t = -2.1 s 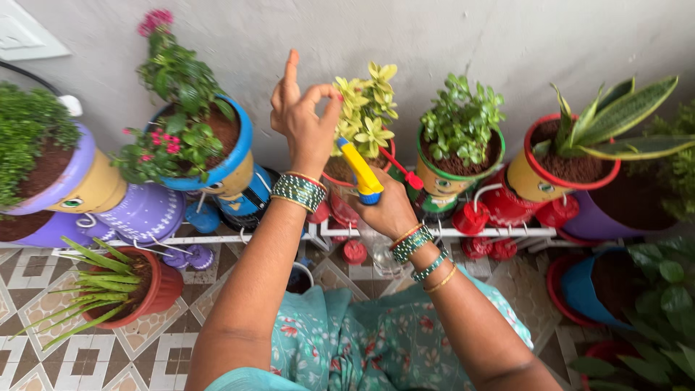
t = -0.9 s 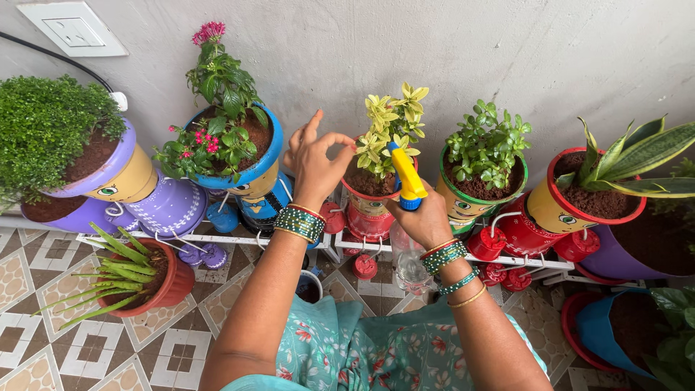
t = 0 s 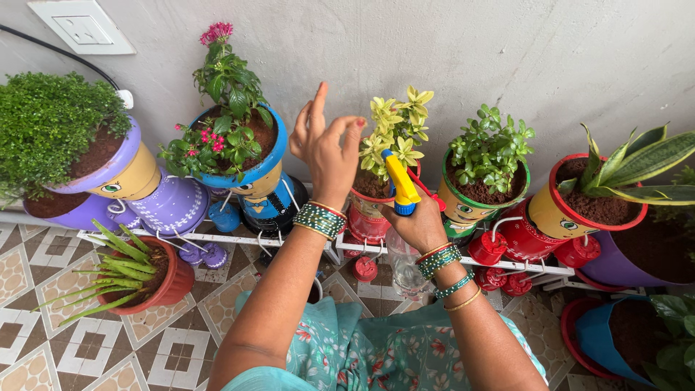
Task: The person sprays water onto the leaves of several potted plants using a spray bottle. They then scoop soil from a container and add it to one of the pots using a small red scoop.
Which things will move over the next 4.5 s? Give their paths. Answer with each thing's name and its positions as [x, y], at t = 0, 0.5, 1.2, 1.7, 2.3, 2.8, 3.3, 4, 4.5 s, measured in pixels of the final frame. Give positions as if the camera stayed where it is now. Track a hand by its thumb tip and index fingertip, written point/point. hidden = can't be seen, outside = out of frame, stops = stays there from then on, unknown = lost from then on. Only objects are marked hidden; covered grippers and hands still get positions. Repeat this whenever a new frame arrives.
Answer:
clear spray bottle with yellow and blue trigger head: [405, 207] [408, 205] [413, 200] [390, 196] [354, 207] stops
left hand: [360, 126]/[359, 127] [344, 140]/[351, 124] [382, 106]/[387, 81] [403, 248]/[376, 175] [376, 212]/[371, 168] [375, 214]/[374, 166] [377, 213]/[376, 165] stops
right hand: [380, 212]/[393, 183] [385, 208]/[399, 181] [392, 197]/[407, 173] [358, 193]/[381, 167] [406, 129]/[412, 116] [394, 106]/[395, 101] [393, 101]/[394, 94] [409, 102]/[414, 87] [390, 120]/[391, 111]

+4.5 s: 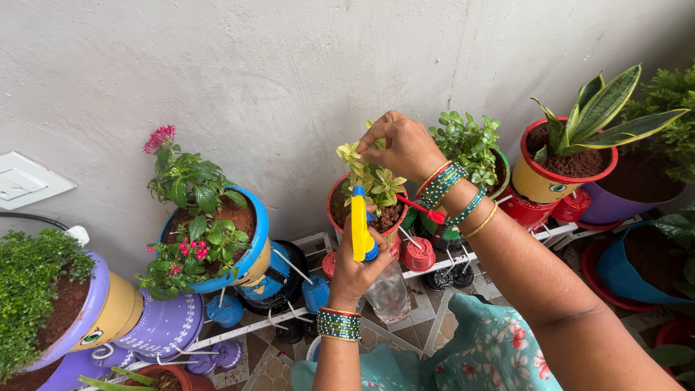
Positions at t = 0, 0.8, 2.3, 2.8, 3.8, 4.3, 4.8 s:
clear spray bottle with yellow and blue trigger head: [366, 251] [364, 251] [346, 253] stops
left hand: [390, 252]/[372, 205] [390, 249]/[372, 206] [377, 250]/[356, 212] stops
right hand: [364, 158]/[362, 149] [370, 121]/[372, 121] [366, 197]/[371, 183] [364, 197]/[370, 187] [367, 196]/[369, 191] [368, 198]/[369, 191] [398, 164]/[399, 162]

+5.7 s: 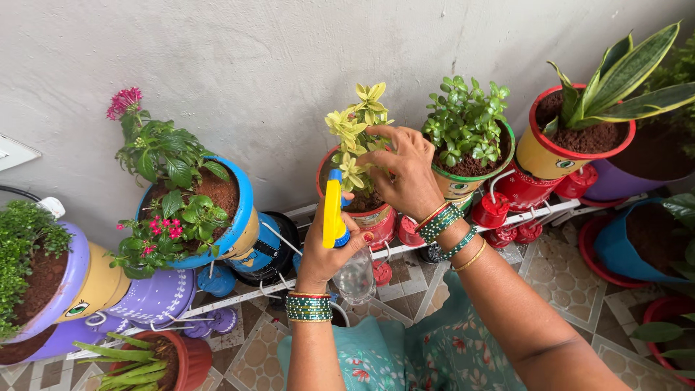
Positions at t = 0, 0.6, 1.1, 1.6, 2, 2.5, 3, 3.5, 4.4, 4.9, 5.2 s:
left hand: [370, 236]/[349, 194] [374, 237]/[352, 197] [373, 238]/[352, 195] [372, 238]/[351, 195] [368, 238]/[349, 196] [367, 238]/[350, 196] [366, 238]/[348, 197] [365, 235]/[342, 194] [361, 234]/[330, 186] [364, 229]/[329, 179] [362, 227]/[329, 177]
right hand: [375, 174]/[363, 165] [361, 164]/[352, 151] [355, 170]/[350, 164] [356, 172]/[359, 166] [361, 170]/[356, 166] [397, 139]/[408, 129] [355, 168]/[361, 161] [358, 173]/[365, 155] [394, 167]/[395, 146] [378, 212]/[344, 200] [397, 193]/[362, 182]

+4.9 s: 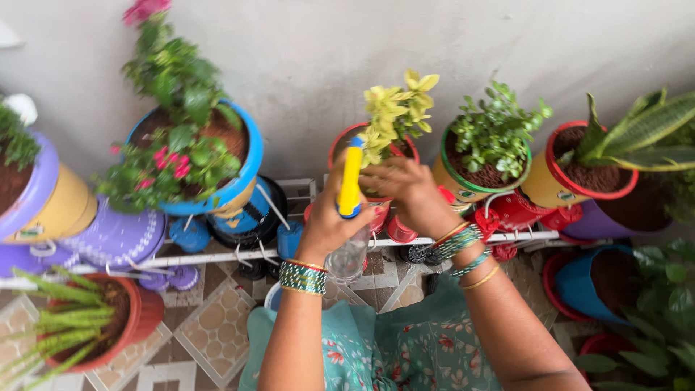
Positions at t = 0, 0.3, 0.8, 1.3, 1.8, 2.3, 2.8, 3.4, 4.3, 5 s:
left hand: [375, 211]/[348, 153] [372, 209]/[349, 151] [368, 208]/[355, 177] [375, 210]/[357, 160] [375, 212]/[363, 165] [377, 211]/[367, 166] [371, 208]/[354, 171] [376, 211]/[361, 166] [377, 214]/[365, 167] [370, 209]/[356, 166]
right hand: [390, 197]/[360, 178] [413, 182]/[382, 164] [385, 193]/[361, 160] [413, 165]/[383, 138] [403, 133]/[402, 112] [392, 147]/[389, 129] [380, 171]/[367, 158] [397, 139]/[390, 122] [414, 124]/[415, 122] [455, 147]/[452, 139]

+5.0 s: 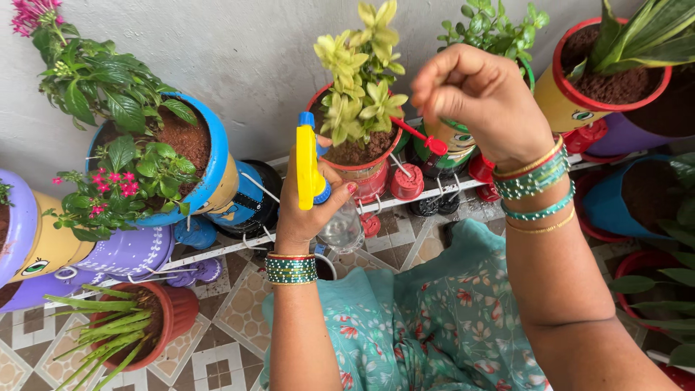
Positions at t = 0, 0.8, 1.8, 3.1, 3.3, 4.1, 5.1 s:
right hand: [430, 98]/[427, 88] [401, 127]/[386, 86] [397, 106]/[384, 84] [425, 97]/[413, 94] [417, 87]/[411, 73] [393, 92]/[397, 87] [435, 37]/[432, 46]

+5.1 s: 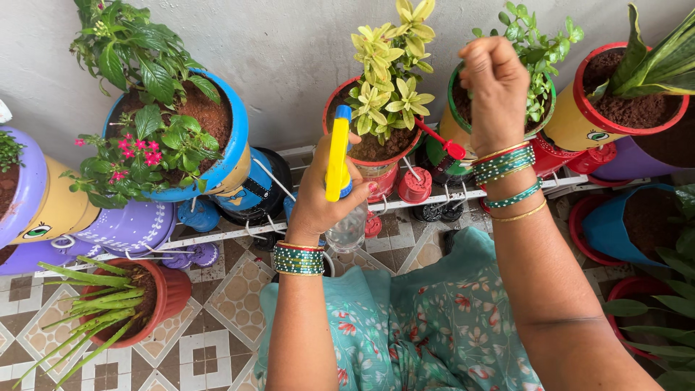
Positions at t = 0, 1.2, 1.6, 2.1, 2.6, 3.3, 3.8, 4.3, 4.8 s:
clear spray bottle with yellow and blue trigger head: [339, 190] [343, 191] [343, 190] [343, 190] [342, 190] [331, 192] [339, 186] [353, 183] [438, 220]
left hand: [369, 186]/[355, 137] [374, 189]/[361, 139] [375, 188]/[361, 138] [374, 188]/[360, 139] [373, 188]/[361, 139] [366, 192]/[334, 137] [372, 196]/[330, 132] [385, 189]/[345, 129] [455, 237]/[424, 174]
right hand: [466, 47]/[463, 55] [416, 95]/[420, 88] [425, 75]/[424, 73] [451, 59]/[454, 56] [413, 88]/[421, 76] [405, 49]/[405, 33] [430, 24]/[428, 4] [385, 172]/[393, 150] [420, 267]/[416, 218]

